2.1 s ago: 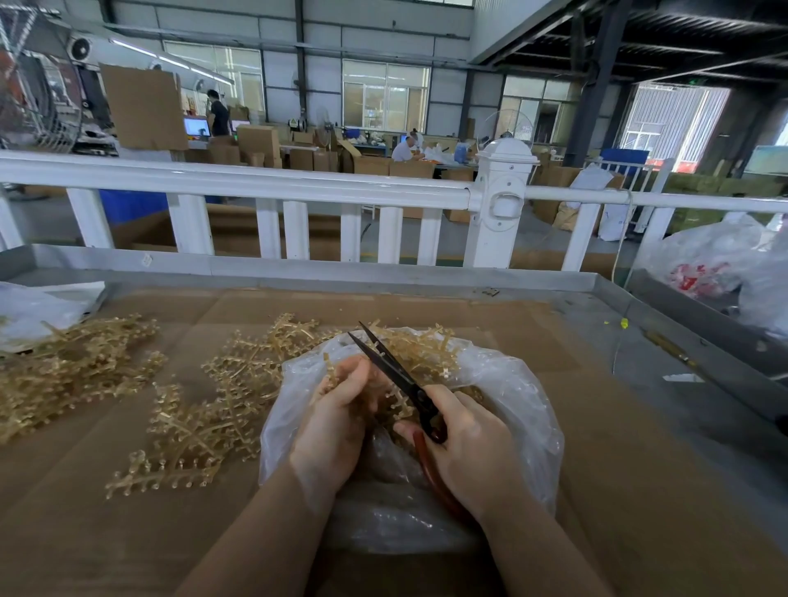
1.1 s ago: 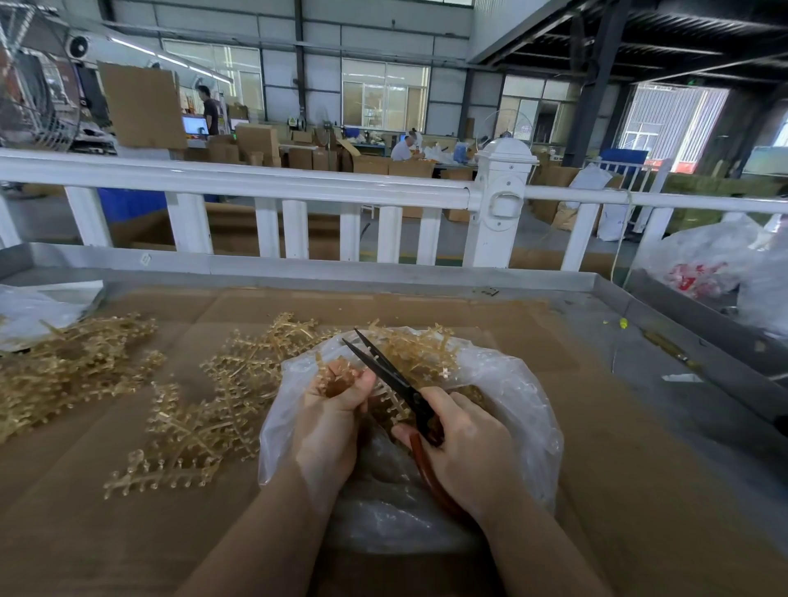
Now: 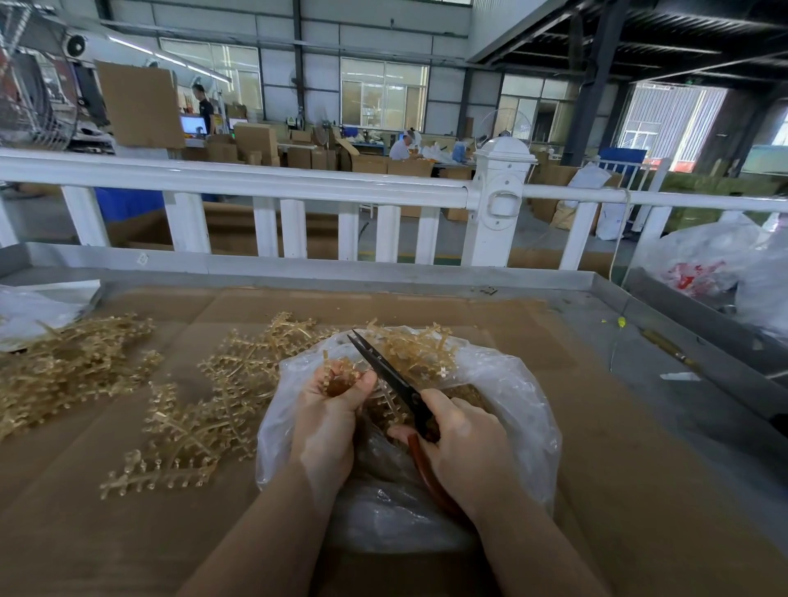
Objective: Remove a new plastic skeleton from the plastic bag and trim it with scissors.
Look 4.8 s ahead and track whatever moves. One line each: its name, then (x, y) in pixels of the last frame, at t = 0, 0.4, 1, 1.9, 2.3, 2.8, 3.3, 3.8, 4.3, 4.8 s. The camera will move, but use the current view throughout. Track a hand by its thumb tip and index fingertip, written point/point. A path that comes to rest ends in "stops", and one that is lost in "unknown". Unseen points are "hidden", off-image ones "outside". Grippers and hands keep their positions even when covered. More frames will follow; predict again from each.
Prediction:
gold plastic branch skeleton: (367, 384) (368, 385) (367, 384) (366, 365) (364, 356) (356, 354) (352, 356) (362, 361) (359, 360) (353, 358)
left hand: (376, 377)/(374, 363) (377, 378)/(377, 367) (375, 375)/(376, 368) (370, 374)/(353, 356) (368, 379)/(360, 358) (361, 377)/(354, 356) (358, 382)/(357, 363) (368, 386)/(365, 367) (367, 389)/(362, 367) (362, 384)/(360, 359)
right hand: (384, 421)/(408, 400) (387, 422)/(408, 398) (386, 422)/(410, 395) (403, 415)/(422, 388) (396, 416)/(415, 387) (391, 422)/(406, 387) (390, 427)/(408, 393) stops

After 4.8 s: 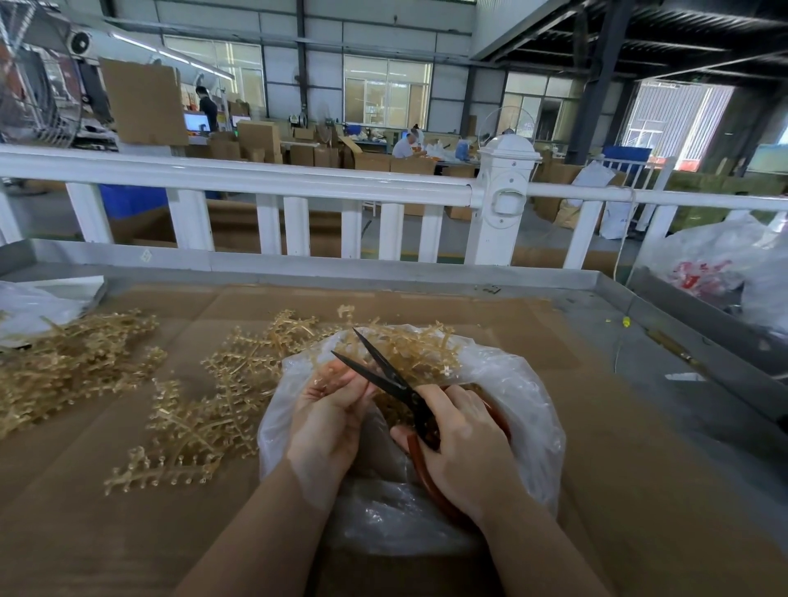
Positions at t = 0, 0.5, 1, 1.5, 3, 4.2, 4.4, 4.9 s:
black scissors with red handles: (415, 401) (416, 401) (416, 401) (415, 401) (417, 397) (434, 383) (435, 393) (431, 404)
gold plastic branch skeleton: (357, 356) (359, 358) (359, 356) (361, 358) (362, 361) (374, 363) (382, 356) (370, 355)
left hand: (366, 382)/(363, 358) (371, 385)/(369, 361) (370, 384)/(366, 361) (373, 383)/(363, 362) (368, 376)/(361, 363) (386, 388)/(384, 348) (381, 373)/(388, 356) (376, 369)/(382, 354)
right hand: (394, 423)/(411, 392) (393, 423)/(408, 392) (393, 421)/(408, 392) (388, 422)/(407, 393) (390, 415)/(406, 387) (403, 391)/(419, 383) (407, 401)/(423, 385) (408, 402)/(418, 385)

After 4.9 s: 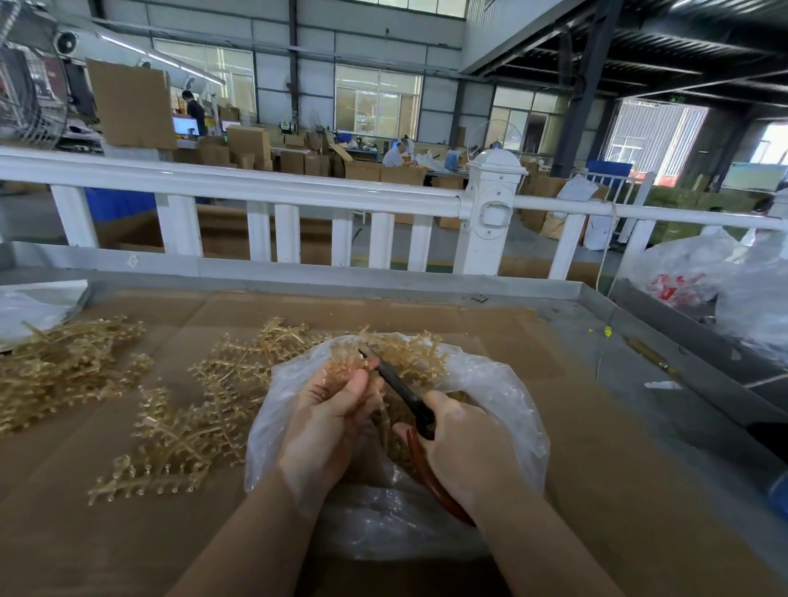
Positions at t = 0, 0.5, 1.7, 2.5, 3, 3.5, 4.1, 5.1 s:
black scissors with red handles: (420, 411) (420, 425) (401, 407) (398, 409) (401, 408) (401, 406) (409, 401) (415, 398)
gold plastic branch skeleton: (359, 363) (359, 369) (360, 389) (365, 391) (369, 395) (370, 395) (378, 380) (393, 374)
left hand: (366, 377)/(372, 362) (355, 374)/(356, 363) (354, 387)/(362, 377) (363, 386)/(370, 383) (368, 386)/(372, 383) (369, 383)/(373, 384) (361, 375)/(382, 364) (369, 394)/(369, 392)
right hand: (397, 410)/(407, 393) (396, 428)/(405, 414) (379, 422)/(395, 392) (374, 419)/(390, 398) (381, 417)/(397, 406) (374, 415)/(398, 407) (380, 401)/(397, 393) (395, 423)/(417, 392)

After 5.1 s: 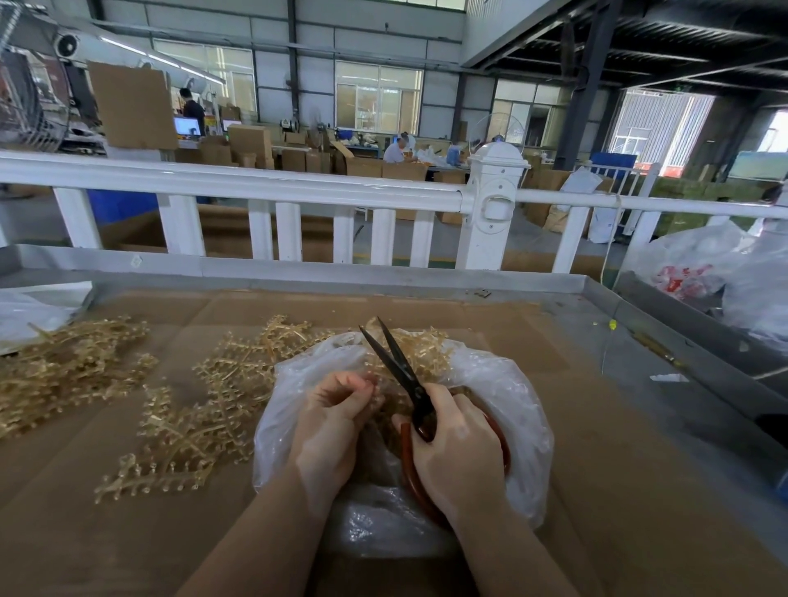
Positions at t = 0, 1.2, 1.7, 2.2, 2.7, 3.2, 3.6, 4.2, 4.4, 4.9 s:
black scissors with red handles: (417, 394) (419, 395) (417, 401) (414, 411) (410, 411) stops
gold plastic branch skeleton: (395, 369) (397, 365) (393, 366) (391, 360) (385, 358) (382, 358) (386, 360) (389, 362) stops
left hand: (372, 390)/(371, 388) (383, 394)/(385, 350) (373, 392)/(365, 356) (361, 385)/(362, 353) (363, 391)/(361, 356) (358, 390)/(359, 357) (359, 395)/(361, 358) (369, 395)/(369, 363) stops
right hand: (398, 418)/(420, 387) (403, 418)/(421, 386) (393, 421)/(408, 390) (391, 433)/(404, 406) (386, 435)/(401, 401) (378, 434)/(396, 404) (380, 430)/(398, 408) (375, 427)/(395, 408) (375, 429)/(397, 411) (378, 428)/(401, 411)

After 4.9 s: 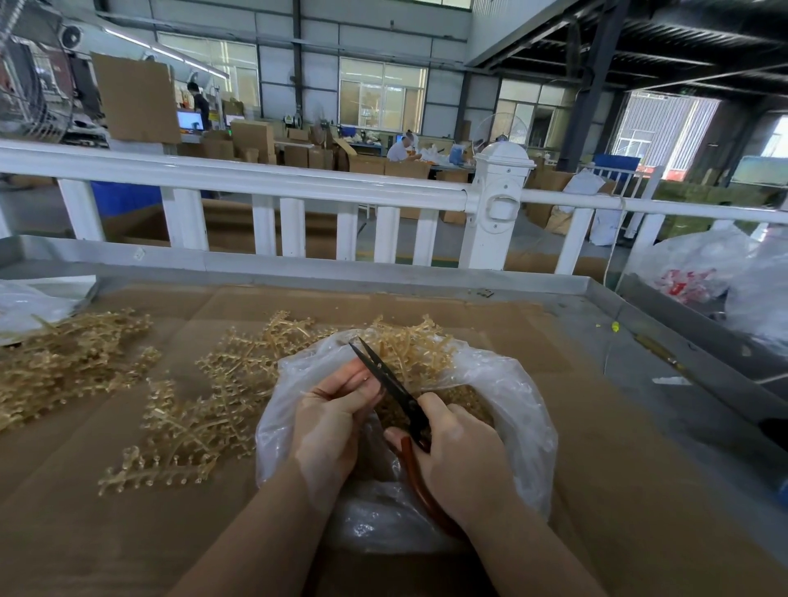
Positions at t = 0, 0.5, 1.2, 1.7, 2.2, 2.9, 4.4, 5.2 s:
black scissors with red handles: (411, 407) (406, 407) (409, 407) (414, 410) (425, 393) (414, 407) (423, 398) (431, 375)
left hand: (378, 390)/(374, 359) (372, 388)/(369, 360) (374, 392)/(372, 364) (378, 393)/(374, 363) (372, 383)/(361, 359) (364, 380)/(369, 363) (371, 375)/(372, 368) (374, 382)/(371, 378)
right hand: (382, 425)/(405, 408) (380, 429)/(400, 396) (381, 432)/(400, 415) (386, 426)/(407, 412) (403, 407)/(413, 383) (385, 427)/(404, 393) (390, 408)/(409, 405) (402, 396)/(427, 372)

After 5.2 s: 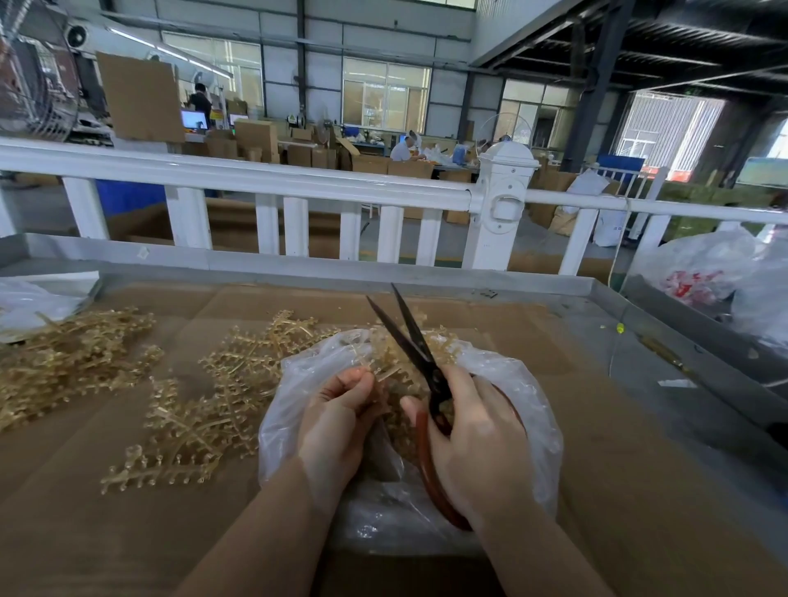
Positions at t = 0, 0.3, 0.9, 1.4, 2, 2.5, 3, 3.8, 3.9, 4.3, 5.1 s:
black scissors with red handles: (435, 377) (414, 397) (408, 402) (409, 403) (403, 400) (408, 406) (409, 407) (408, 401) stops
left hand: (377, 382)/(375, 379) (371, 377)/(377, 377) (378, 383)/(388, 382) stops
right hand: (405, 397)/(431, 374) (387, 406)/(407, 396) (382, 413)/(402, 394) (383, 417)/(402, 396) (374, 413)/(400, 401) (379, 425)/(402, 411) (382, 426)/(404, 412) (378, 418)/(397, 404) (379, 417)/(398, 403) (377, 414)/(398, 398) (376, 411)/(393, 399)

